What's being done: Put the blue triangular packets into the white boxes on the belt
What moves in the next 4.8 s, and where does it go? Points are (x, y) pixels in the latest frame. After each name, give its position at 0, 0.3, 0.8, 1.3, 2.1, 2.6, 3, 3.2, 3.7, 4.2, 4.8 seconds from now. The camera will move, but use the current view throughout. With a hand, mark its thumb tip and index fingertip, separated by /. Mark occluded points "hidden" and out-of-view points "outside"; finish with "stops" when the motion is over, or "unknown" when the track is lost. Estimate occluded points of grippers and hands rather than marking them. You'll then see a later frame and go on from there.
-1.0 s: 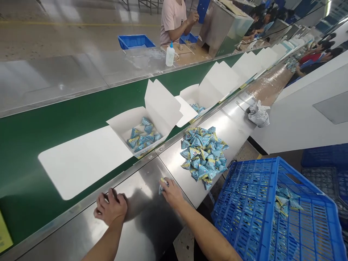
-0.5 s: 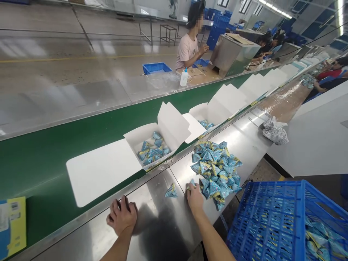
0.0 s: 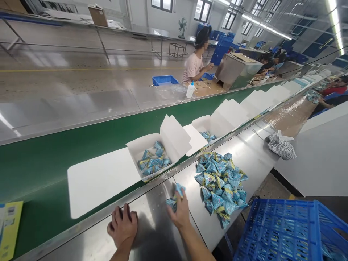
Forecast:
blue triangular packet: (171, 202) (153, 223) (169, 218) (172, 208) hidden hidden hidden hidden hidden hidden hidden
blue triangular packet: (179, 189) (155, 217) (170, 209) (175, 201) hidden hidden hidden hidden hidden hidden hidden
blue triangular packet: hidden hidden hidden hidden (198, 180) (177, 204) (165, 220) (162, 226) (162, 226) (162, 226) (165, 229)
blue triangular packet: hidden hidden hidden hidden hidden hidden hidden (206, 182) (179, 201) (180, 204) (173, 217)
left hand: (129, 210)/(126, 206) (130, 212)/(126, 206) (130, 216)/(127, 210) (130, 213)/(125, 210) (133, 213)/(126, 208) (134, 215)/(127, 207) (134, 215)/(128, 207) (134, 214)/(128, 207) (134, 214)/(128, 207) (133, 216)/(128, 208) (137, 215)/(131, 213)
right hand: (169, 206)/(174, 194) (154, 234)/(151, 228) (170, 223)/(166, 217) (174, 212)/(172, 206) (200, 184)/(201, 178) (179, 211)/(177, 206) (170, 219)/(172, 205) (204, 183)/(209, 176) (179, 202)/(180, 196) (179, 203)/(184, 197) (165, 237)/(167, 219)

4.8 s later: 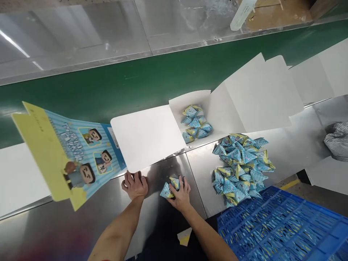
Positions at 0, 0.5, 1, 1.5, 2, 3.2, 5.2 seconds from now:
blue triangular packet: (166, 191) (189, 177) (196, 172) (295, 105) hidden hidden hidden
blue triangular packet: (175, 183) (197, 175) (202, 173) (312, 99) hidden hidden hidden
blue triangular packet: hidden hidden hidden hidden (234, 142) (206, 172) (206, 172)
blue triangular packet: hidden hidden hidden hidden hidden (254, 172) (232, 182)
left hand: (141, 177)/(136, 172) (146, 173)/(140, 167) (151, 169)/(146, 160) (156, 165)/(152, 159) (162, 165)/(156, 158) (173, 162)/(166, 154) unknown
right hand: (166, 197)/(169, 184) (190, 181)/(193, 174) (194, 177)/(195, 171) (316, 104)/(310, 105) (231, 148)/(236, 140) (254, 174)/(257, 171) (234, 191)/(238, 181)

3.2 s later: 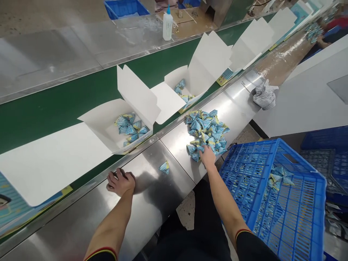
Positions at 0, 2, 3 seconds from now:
blue triangular packet: (165, 167) (165, 167) (180, 152)
blue triangular packet: (201, 149) (191, 165) (184, 151)
right hand: (200, 151)/(203, 147) (194, 171)/(197, 162) (182, 157)/(181, 150)

